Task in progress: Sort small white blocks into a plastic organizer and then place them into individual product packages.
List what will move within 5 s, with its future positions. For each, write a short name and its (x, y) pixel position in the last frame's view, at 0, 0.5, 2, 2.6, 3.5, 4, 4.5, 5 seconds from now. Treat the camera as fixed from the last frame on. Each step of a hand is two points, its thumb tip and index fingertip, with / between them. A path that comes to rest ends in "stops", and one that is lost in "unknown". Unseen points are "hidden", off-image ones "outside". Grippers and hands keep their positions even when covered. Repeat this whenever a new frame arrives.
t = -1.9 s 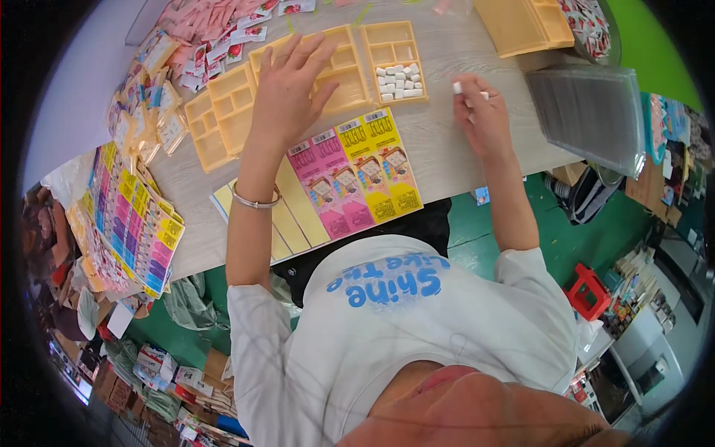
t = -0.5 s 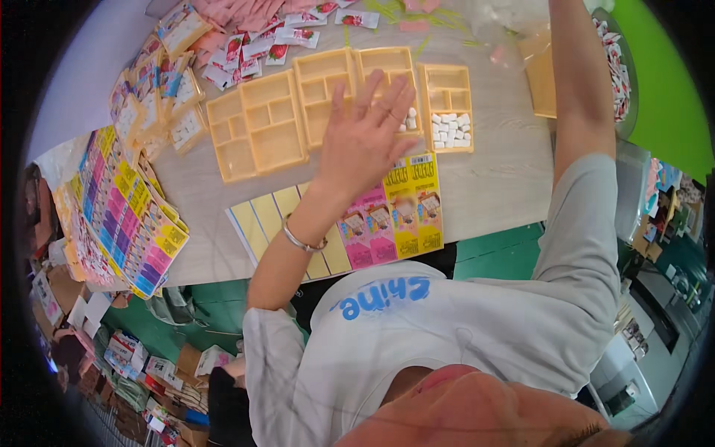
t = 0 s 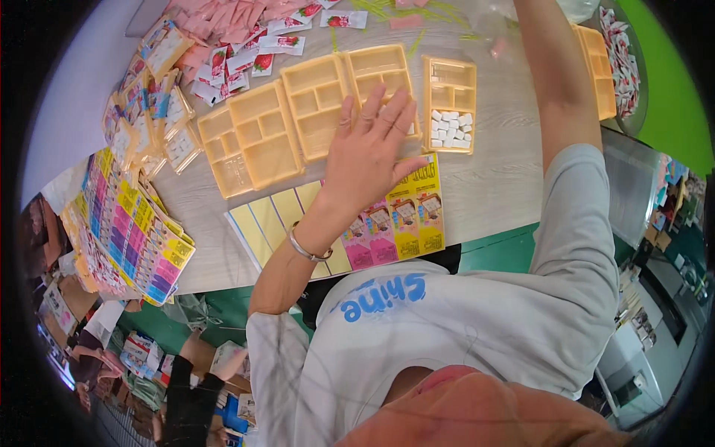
yellow plastic compartment tray: (382, 93) (385, 96) (386, 99) (387, 100) (379, 104) (380, 108) (388, 110) (388, 110)
yellow plastic compartment tray: (318, 105) (318, 105) (318, 105) (318, 105) (318, 105) (318, 105) (320, 105) (334, 103)
handful of small white blocks: (397, 120) (391, 118) (402, 119) (403, 128) hidden hidden (393, 137) (393, 137)
handful of small white blocks: hidden hidden (446, 98) (428, 100) hidden hidden (413, 150) (384, 108)
left hand: (417, 159)/(407, 105) (369, 133)/(368, 102) (390, 136)/(388, 104) (410, 160)/(400, 109) (416, 162)/(399, 110) (418, 162)/(396, 104) (344, 138)/(329, 79) (351, 145)/(317, 80)

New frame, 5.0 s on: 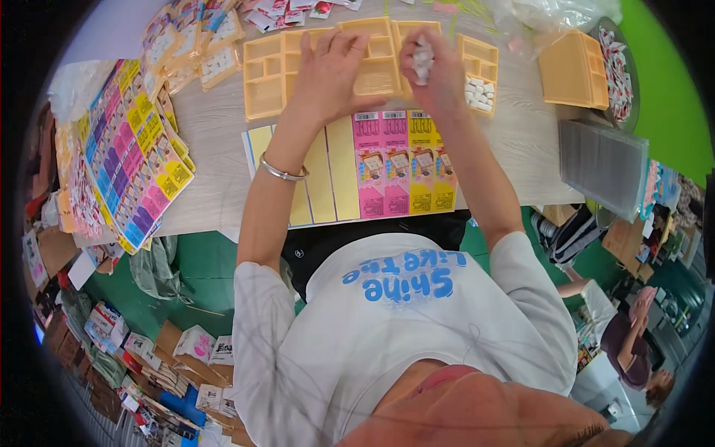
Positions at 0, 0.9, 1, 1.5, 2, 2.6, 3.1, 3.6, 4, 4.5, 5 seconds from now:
handful of small white blocks: (422, 63) (401, 77) (402, 80) (395, 76) (383, 77) (390, 77) (384, 79) (381, 78) (383, 85) (390, 80) (391, 85)
handful of small white blocks: hidden hidden hidden hidden (418, 34) (424, 69) (412, 74) (410, 71) (403, 72) (452, 68) (419, 73)
left hand: (380, 99)/(364, 35) (396, 104)/(377, 52) (410, 120)/(398, 67) (399, 116)/(384, 66) (381, 91)/(377, 63) (377, 83)/(376, 72) (372, 90)/(377, 80) (374, 93)/(369, 83) (370, 94)/(366, 77) (378, 104)/(377, 72) (379, 98)/(378, 71)
right hand: (425, 34)/(414, 39) outside unknown

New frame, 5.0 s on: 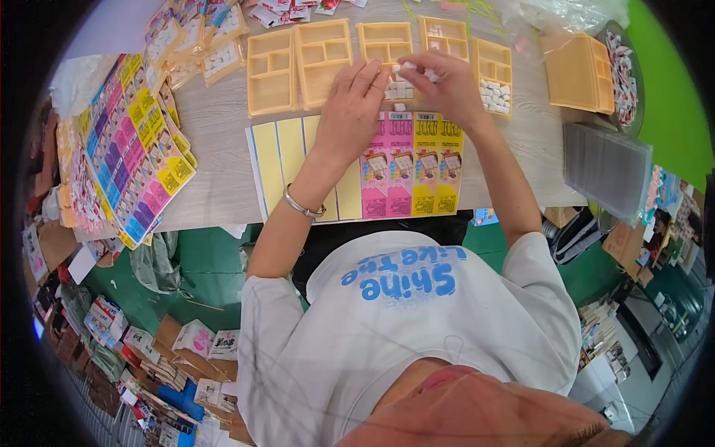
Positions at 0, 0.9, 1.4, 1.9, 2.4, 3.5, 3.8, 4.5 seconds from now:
handful of small white blocks: (428, 74) (466, 85) (420, 79) (444, 80) hidden hidden (435, 87) hidden
left hand: (387, 97)/(386, 70) (399, 108)/(396, 67) (388, 88)/(384, 69) (389, 87)/(386, 69) (388, 85)/(385, 69) (388, 94)/(397, 68) (388, 95)/(392, 71) (434, 105)/(409, 45)
right hand: (403, 69)/(401, 60) (464, 54)/(445, 53) (398, 69)/(396, 58) (421, 67)/(417, 55) (397, 76)/(397, 68) (407, 76)/(411, 69) (410, 77)/(408, 71) unknown

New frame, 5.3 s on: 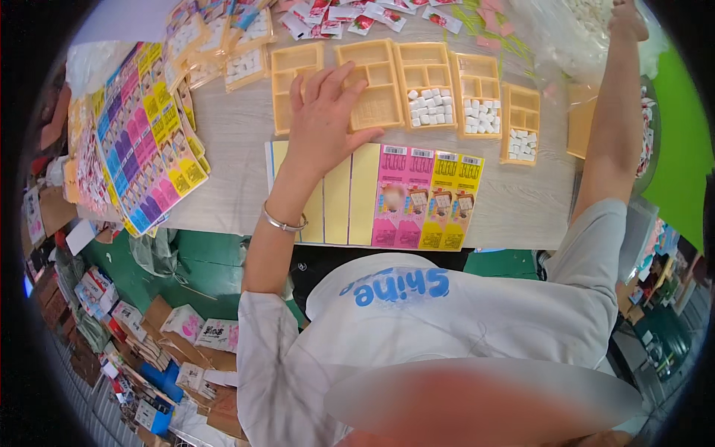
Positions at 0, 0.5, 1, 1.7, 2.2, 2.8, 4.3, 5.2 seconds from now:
handful of small white blocks: hidden (396, 85) (378, 106) (380, 102) (382, 108) (380, 108) (374, 110) (371, 113)
left hand: (375, 131)/(360, 85) (383, 131)/(368, 87) (387, 130)/(369, 81) (368, 122)/(368, 109) (370, 117)/(369, 101) (388, 146)/(377, 102) (361, 130)/(365, 114) (358, 125)/(365, 109)

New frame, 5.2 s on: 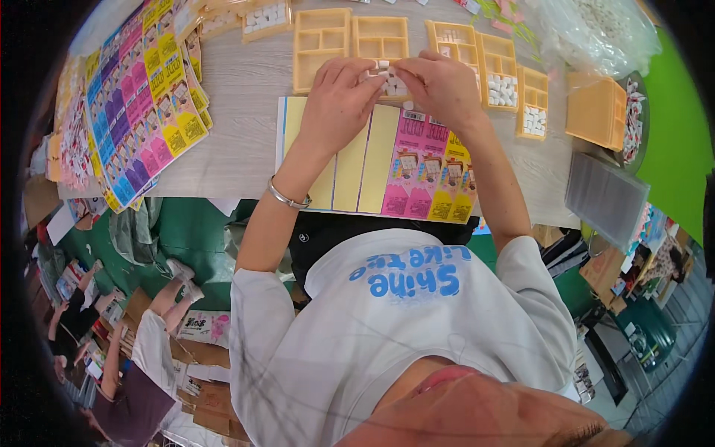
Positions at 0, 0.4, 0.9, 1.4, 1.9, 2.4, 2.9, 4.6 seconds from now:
yellow plastic compartment tray: (380, 58) (377, 57) (379, 61) (380, 64) (379, 61) (379, 55) (380, 56) (405, 53)
yellow plastic compartment tray: (321, 50) (321, 50) (321, 50) (321, 50) (321, 50) (321, 50) (321, 50) (349, 48)
handful of small white blocks: (390, 80) (393, 77) (377, 81) (383, 87) (385, 82) (386, 77) (387, 75) (410, 71)
left hand: (375, 92)/(384, 76) (378, 94)/(390, 67) (372, 95)/(373, 54) (378, 100)/(379, 63) (395, 105)/(404, 72) (378, 90)/(381, 48) (377, 101)/(377, 51) (339, 97)/(324, 55)
right hand: (399, 76)/(401, 64) (409, 101)/(413, 91) (391, 69)/(393, 63) (407, 60)/(407, 59) (459, 54)/(445, 46) (397, 78)/(395, 58) (391, 88)/(392, 80) (604, 1)/(597, 1)

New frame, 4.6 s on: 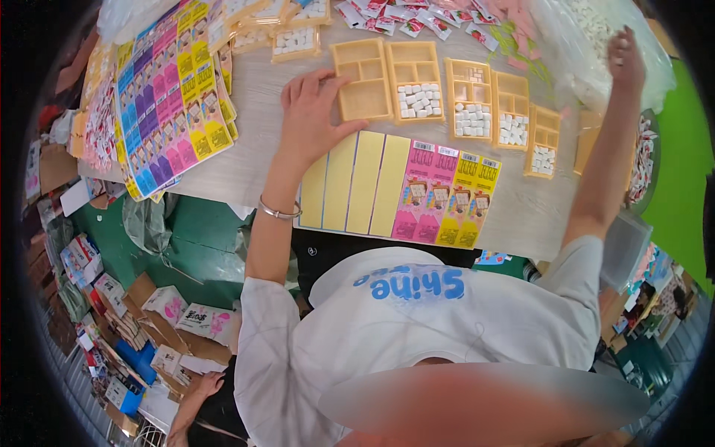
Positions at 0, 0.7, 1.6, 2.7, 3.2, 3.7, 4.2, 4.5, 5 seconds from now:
yellow plastic compartment tray: (363, 80) (360, 90) (359, 88) (354, 82) (353, 83) (357, 84) (351, 84) stops
handful of small white blocks: hidden (383, 89) (368, 98) (364, 97) (362, 100) (365, 102) (354, 102) stops
left hand: (353, 125)/(340, 84) (367, 124)/(350, 87) (361, 124)/(346, 85) (356, 120)/(359, 104) (350, 122)/(354, 96) (355, 116)/(357, 82) (347, 112)/(355, 80) (355, 111)/(367, 83) (354, 113)/(354, 88)
right hand: (613, 24)/(606, 25) (387, 56)/(377, 64) (369, 63)/(363, 66) (380, 120)/(384, 114) (371, 106)/(369, 97) (382, 85)/(379, 73) (380, 95)/(374, 83) (384, 88)/(381, 75) (374, 93)/(377, 81)

